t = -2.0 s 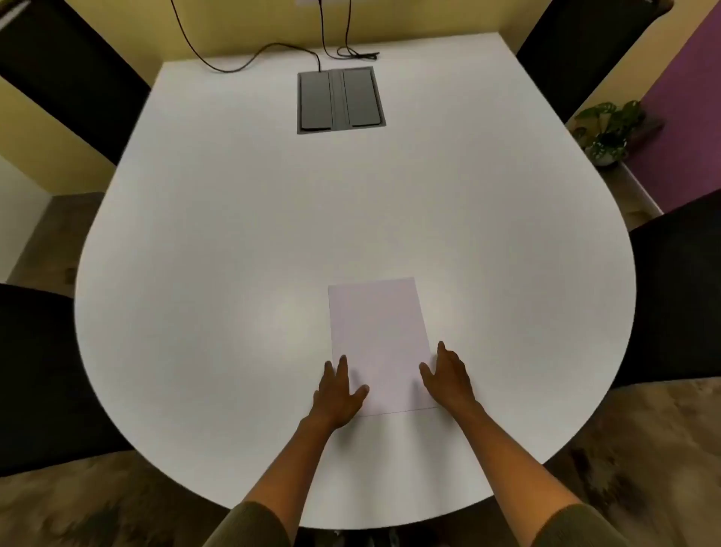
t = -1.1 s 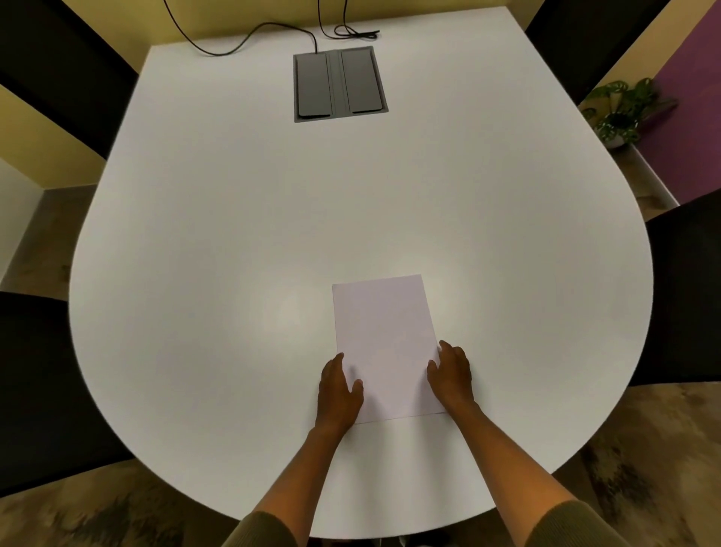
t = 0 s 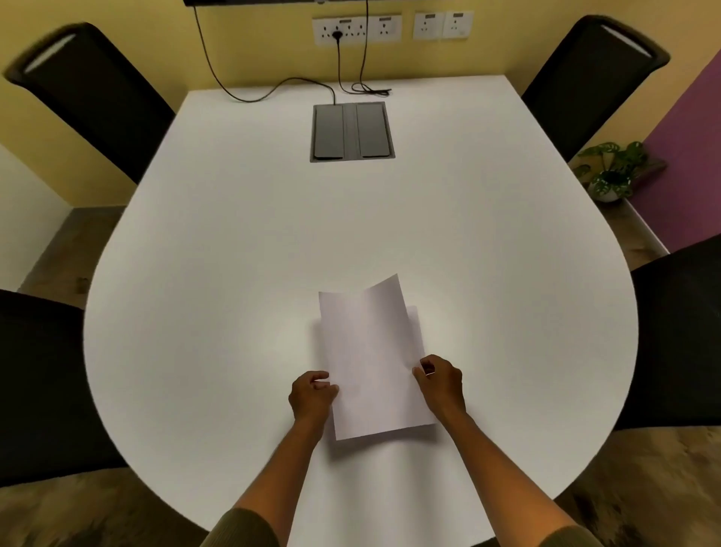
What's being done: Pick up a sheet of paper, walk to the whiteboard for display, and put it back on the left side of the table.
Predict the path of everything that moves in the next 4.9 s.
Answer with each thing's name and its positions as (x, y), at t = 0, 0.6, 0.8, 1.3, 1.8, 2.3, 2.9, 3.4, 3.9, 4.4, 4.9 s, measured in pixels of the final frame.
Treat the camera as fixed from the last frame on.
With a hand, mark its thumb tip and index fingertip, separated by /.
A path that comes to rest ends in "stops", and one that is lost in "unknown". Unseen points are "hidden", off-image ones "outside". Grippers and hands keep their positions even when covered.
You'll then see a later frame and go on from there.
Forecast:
pale lilac sheet of paper: (373, 360) (296, 339) (254, 366) (58, 529) outside outside outside outside outside outside (68, 161)
left hand: (335, 390)/(327, 377) (255, 395)/(247, 389) (208, 433)/(202, 429) outside outside outside outside outside outside outside (49, 161)/(50, 160)
right hand: (417, 368)/(419, 368) (352, 340)/(353, 339) (310, 357)/(312, 356) (140, 494)/(145, 486) outside outside outside outside outside (3, 188)/(11, 191) (71, 186)/(72, 186)

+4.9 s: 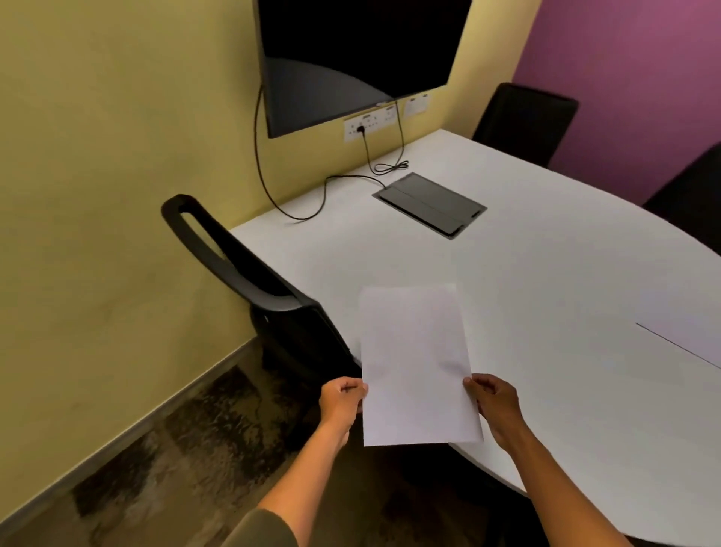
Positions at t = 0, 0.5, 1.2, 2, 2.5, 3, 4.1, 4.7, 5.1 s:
pale lilac sheet of paper: (415, 362) (446, 326) (412, 255) (367, 247) (354, 253) stops
left hand: (364, 387)/(366, 385) (401, 337)/(403, 335) (375, 258)/(376, 257) (329, 231)/(329, 231) (302, 238)/(305, 237) (298, 233)/(301, 234) (304, 228)/(308, 230) (340, 234)/(344, 236) (377, 263)/(382, 265)
right hand: (465, 382)/(466, 382) (488, 357)/(488, 358) (435, 288)/(436, 291) (380, 281)/(382, 283) (363, 282)/(366, 284) (362, 283)/(364, 286) (369, 289)/(371, 292) (404, 263)/(400, 271) (431, 270)/(428, 279)

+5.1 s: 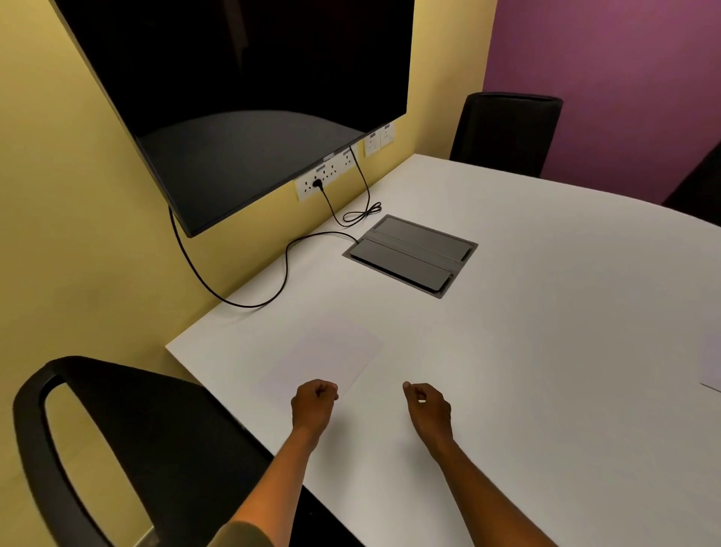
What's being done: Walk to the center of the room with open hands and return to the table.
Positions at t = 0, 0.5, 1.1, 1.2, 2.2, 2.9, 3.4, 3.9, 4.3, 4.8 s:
left hand: (332, 391)/(339, 393) (379, 466)/(384, 478) outside outside unknown
right hand: (407, 383)/(406, 394) (457, 462)/(452, 475) outside outside unknown

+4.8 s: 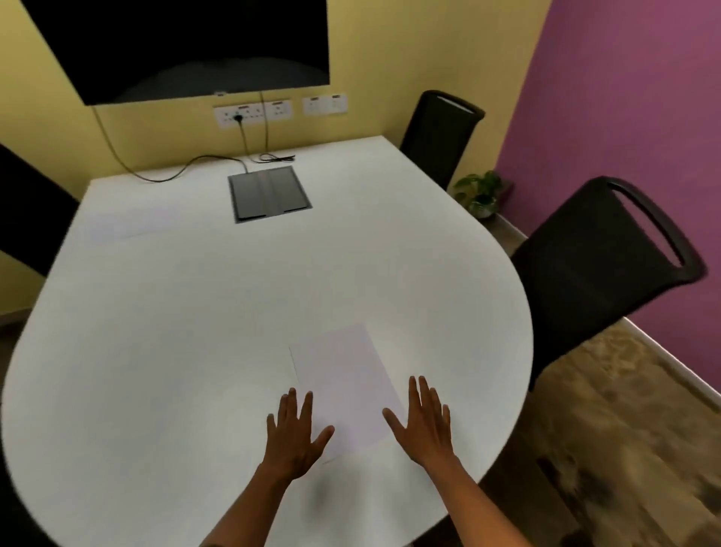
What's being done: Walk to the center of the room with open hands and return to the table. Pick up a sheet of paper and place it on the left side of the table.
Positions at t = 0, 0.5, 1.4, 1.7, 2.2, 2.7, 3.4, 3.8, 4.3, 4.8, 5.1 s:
pale lilac sheet of paper: (344, 386) (344, 386) (340, 383) (340, 383) (339, 388) (314, 379) (208, 420) (154, 445) (128, 411) (131, 389) (132, 386)
left hand: (329, 423)/(305, 389) (327, 410)/(298, 397) (315, 401)/(301, 394) (314, 403)/(300, 392) (309, 412)/(304, 408) (277, 410)/(270, 408) (136, 469)/(133, 466) (55, 500)/(54, 496) (39, 447)/(38, 445) (53, 404)/(53, 400) (59, 389)/(61, 385)
right hand: (387, 408)/(416, 377) (375, 379)/(394, 358) (378, 381)/(383, 368) (375, 381)/(379, 364) (373, 382)/(378, 383) (352, 376)/(355, 380) (250, 423)/(255, 424) (193, 464)/(200, 459) (169, 423)/(175, 420) (162, 410)/(169, 406) (152, 412)/(159, 407)

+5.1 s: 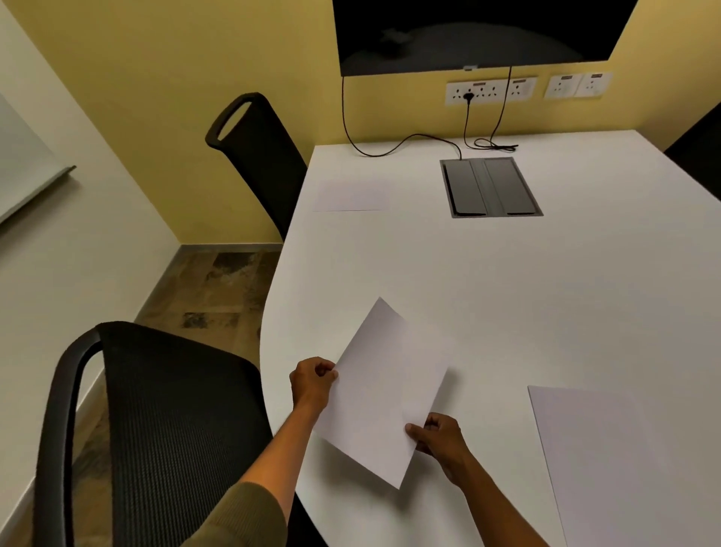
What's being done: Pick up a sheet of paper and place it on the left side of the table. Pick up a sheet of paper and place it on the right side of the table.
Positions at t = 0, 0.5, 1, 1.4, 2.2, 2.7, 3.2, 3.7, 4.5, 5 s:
pale lilac sheet of paper: (385, 389) (380, 397) (376, 393) (371, 396) (366, 390) (370, 388) (370, 387) (364, 387) stops
left hand: (333, 374)/(333, 369) (299, 355)/(300, 355) (286, 361)/(292, 364) (292, 366)/(298, 370) (312, 420)/(295, 389) (315, 436)/(296, 407) (324, 456)/(313, 423) (355, 458)/(336, 422) outside/(413, 507) outside
right hand: (407, 429)/(410, 425) (373, 435)/(385, 441) (364, 436)/(372, 441) (376, 432)/(375, 449) (372, 443)/(373, 410) (372, 439)/(375, 409) (377, 436)/(378, 405) (405, 435)/(418, 403) outside outside

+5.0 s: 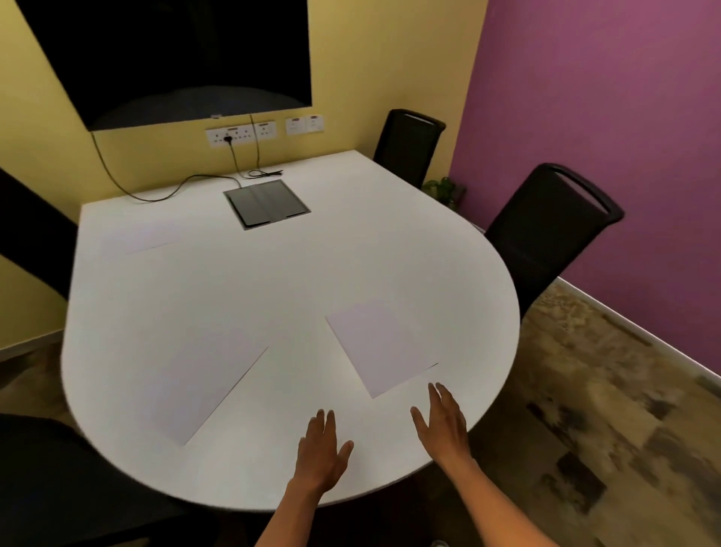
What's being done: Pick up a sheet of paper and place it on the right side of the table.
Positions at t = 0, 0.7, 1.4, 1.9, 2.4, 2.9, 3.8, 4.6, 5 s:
pale lilac sheet of paper: (380, 344) (380, 344) (380, 344) (379, 344) (382, 343) (385, 344) (384, 344) (386, 333) (401, 322)
left hand: (349, 439)/(327, 409) (405, 393)/(380, 372) (392, 372)/(367, 359) (377, 367)/(368, 362) (378, 365)/(366, 358) (379, 369)/(387, 365) (381, 362)/(372, 370) (375, 354)/(381, 369) (372, 346)/(376, 364)
right hand: (415, 407)/(432, 383) (452, 364)/(457, 344) (422, 352)/(430, 341) (424, 349)/(425, 341) (426, 345)/(430, 347) (432, 347)/(434, 349) (439, 345)/(447, 349) (440, 324)/(439, 331) (445, 321)/(446, 324)

